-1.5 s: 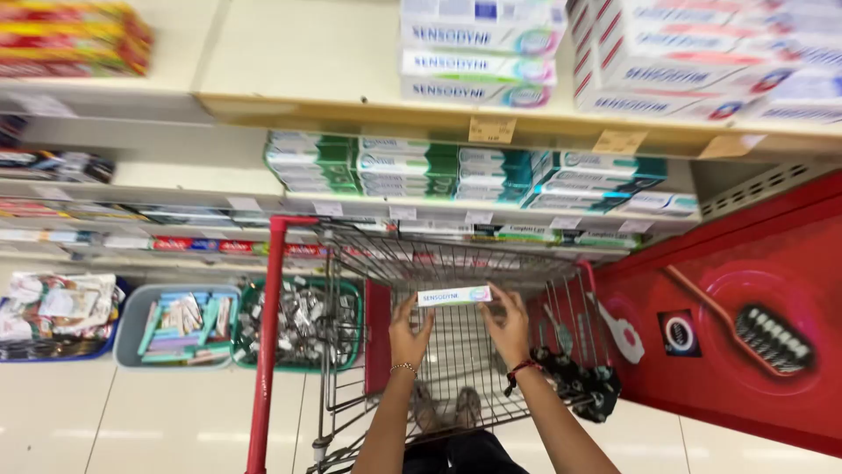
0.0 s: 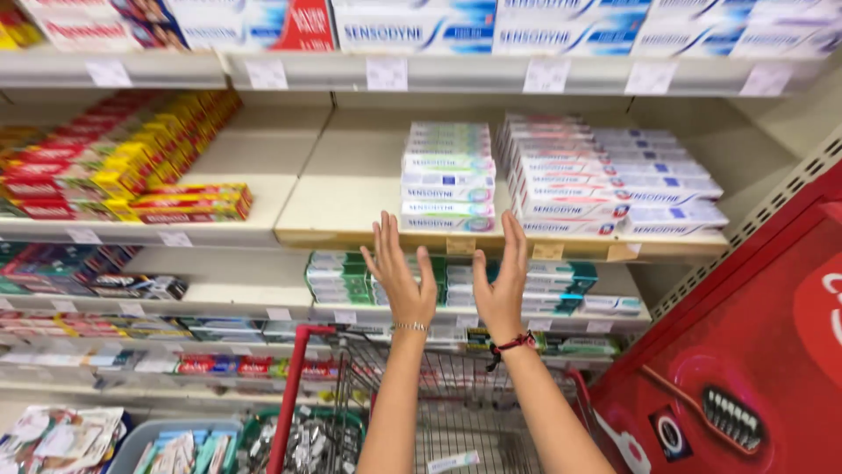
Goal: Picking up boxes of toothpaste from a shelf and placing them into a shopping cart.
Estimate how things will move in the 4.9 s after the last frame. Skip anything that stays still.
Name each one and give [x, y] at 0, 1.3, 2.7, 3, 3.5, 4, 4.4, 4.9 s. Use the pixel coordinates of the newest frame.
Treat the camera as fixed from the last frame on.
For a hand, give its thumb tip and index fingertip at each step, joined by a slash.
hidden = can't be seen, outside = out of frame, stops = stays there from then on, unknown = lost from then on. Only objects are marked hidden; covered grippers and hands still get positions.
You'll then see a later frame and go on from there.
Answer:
white-green Sensodyne toothpaste box: [447, 208] [465, 419] [451, 454] stops
pair of white-green Sensodyne boxes, purple label: [449, 187] [449, 187] [449, 187] [449, 187] [417, 176] [421, 306] [440, 428] [455, 426]
left hand: [418, 247]/[394, 217] [436, 422]/[431, 416] [401, 265]/[374, 240] [398, 182]/[372, 160] [394, 190]/[380, 171] [391, 324]/[384, 315] [414, 442]/[409, 444] [444, 461]/[428, 434]
right hand: [483, 250]/[502, 215] [497, 421]/[499, 409] [462, 255]/[475, 227] [457, 210]/[486, 165] [474, 196]/[479, 173] [459, 322]/[468, 309] [461, 429]/[469, 423] [485, 442]/[483, 419]

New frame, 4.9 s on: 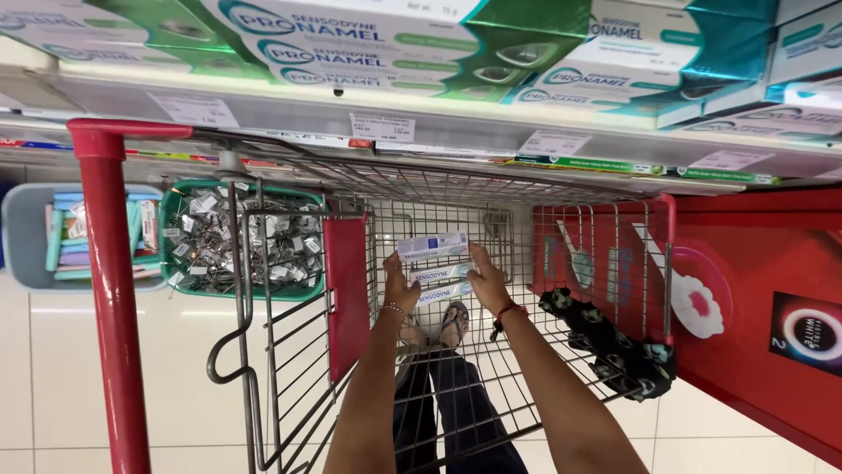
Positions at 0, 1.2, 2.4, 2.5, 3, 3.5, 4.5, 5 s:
pair of white-green Sensodyne boxes, purple label: [433, 248] [418, 262] stops
pair of white-green Sensodyne boxes: hidden hidden [401, 204] [400, 237] [439, 315] [432, 327] stops

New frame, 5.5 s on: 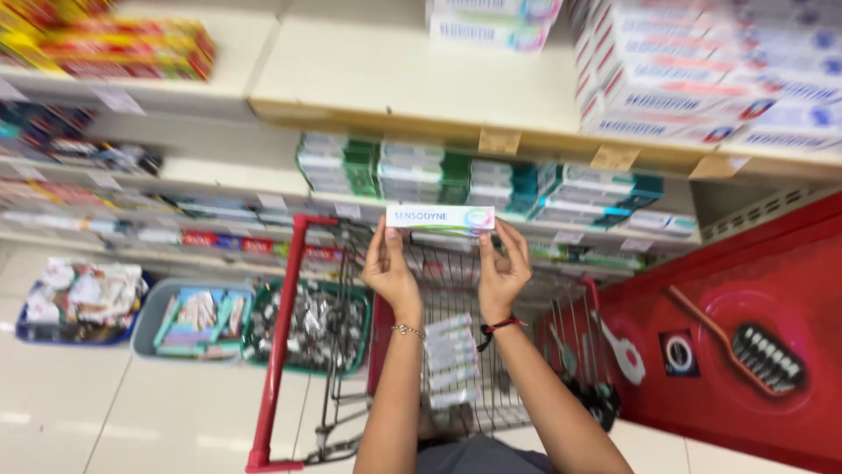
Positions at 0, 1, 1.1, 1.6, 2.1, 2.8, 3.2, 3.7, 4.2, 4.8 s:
pair of white-green Sensodyne boxes: [439, 220] [463, 366] [461, 367] [461, 367] hidden hidden hidden hidden hidden hidden
pair of white-green Sensodyne boxes: [489, 21] [489, 21] [489, 21] [489, 21] [489, 21] outside outside [450, 162] [454, 353] [451, 368]
left hand: [391, 232]/[382, 217] [445, 375]/[434, 363] [440, 364]/[431, 351] [447, 235]/[466, 226] outside outside outside [410, 192]/[390, 167] [432, 353]/[422, 335] [439, 389]/[428, 380]
right hand: [486, 237]/[496, 219] [497, 367]/[497, 357] [497, 359]/[495, 348] [504, 218]/[491, 211] outside outside [540, 11]/outside [481, 201]/[519, 167] [480, 364]/[481, 351] [480, 384]/[482, 375]

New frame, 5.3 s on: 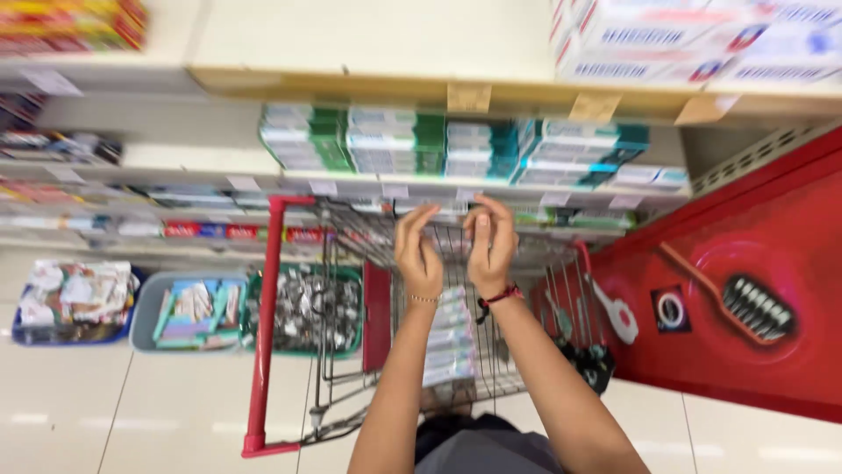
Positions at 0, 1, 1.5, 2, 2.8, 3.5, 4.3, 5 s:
pair of white-green Sensodyne boxes: hidden outside outside [425, 128] [461, 361] [450, 358] stops
left hand: [421, 235]/[434, 209] outside outside [372, 182]/[355, 134] [439, 370]/[434, 359] [437, 221]/[446, 210] outside outside
right hand: [480, 215]/[476, 196] outside [507, 3]/outside [496, 158]/[501, 121] [490, 364]/[489, 352] [486, 204]/[465, 208] outside outside

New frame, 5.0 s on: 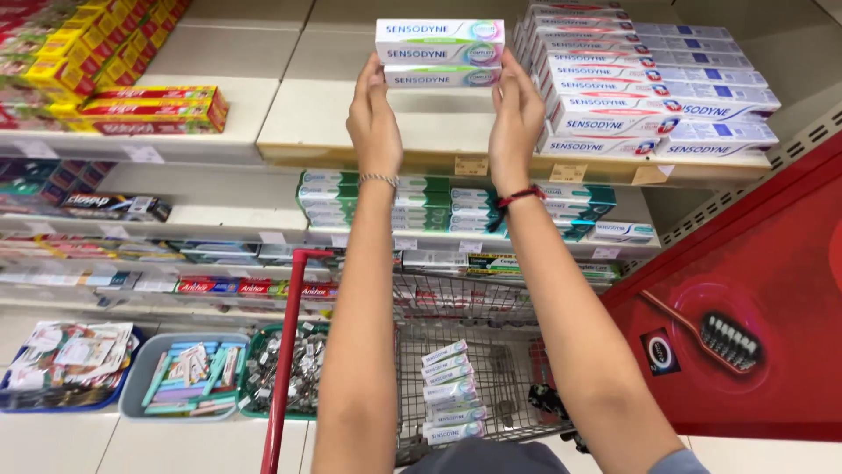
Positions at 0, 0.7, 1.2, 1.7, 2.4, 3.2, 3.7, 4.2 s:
pair of white-green Sensodyne boxes: [439, 42] [445, 309] [456, 411] [456, 394] hidden hidden hidden hidden
pair of white-green Sensodyne boxes: [442, 78] [442, 78] [442, 78] [442, 78] [442, 78] [439, 33] [432, 70] [434, 290]
left hand: [376, 79]/[380, 57] [405, 335]/[404, 320] [434, 417]/[426, 413] [430, 367]/[433, 350] [429, 92]/[408, 75] [416, 42]/[399, 41] [412, 86]/[379, 59] [414, 307]/[395, 299]
right hand: [511, 73]/[505, 51] [491, 324]/[484, 316] [493, 407]/[488, 406] [484, 339]/[475, 335] [476, 69]/[499, 48] [471, 42]/[499, 33] [469, 113]/[494, 62] [463, 300]/[469, 283]

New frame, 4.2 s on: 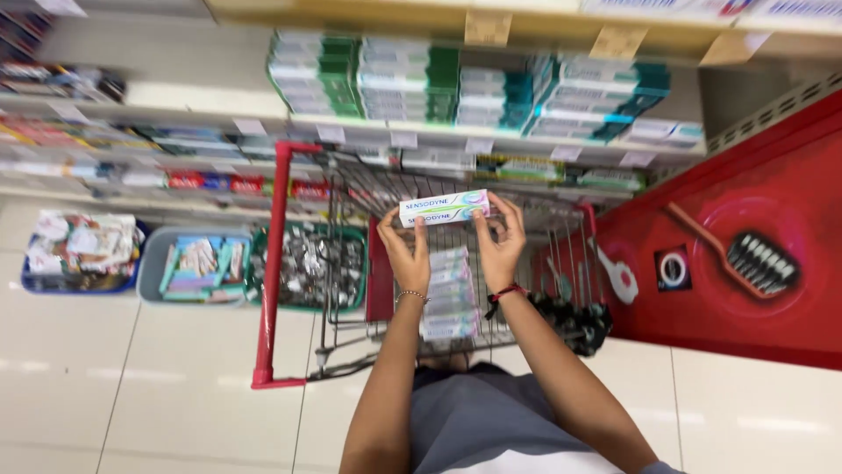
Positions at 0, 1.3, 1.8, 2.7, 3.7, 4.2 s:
pair of white-green Sensodyne boxes, purple label: [447, 261] [447, 261] [447, 261] [442, 228] [427, 234] [421, 237]
pair of white-green Sensodyne boxes: [443, 208] [448, 299] [445, 287] hidden hidden hidden
left hand: [419, 219]/[398, 208] [427, 299]/[421, 302] [448, 266]/[429, 255] [450, 279]/[451, 252] outside [596, 39]/outside
right hand: [477, 213]/[487, 194] [473, 294]/[462, 304] [501, 258]/[503, 255] [493, 257]/[494, 253] outside [729, 39]/[764, 26]

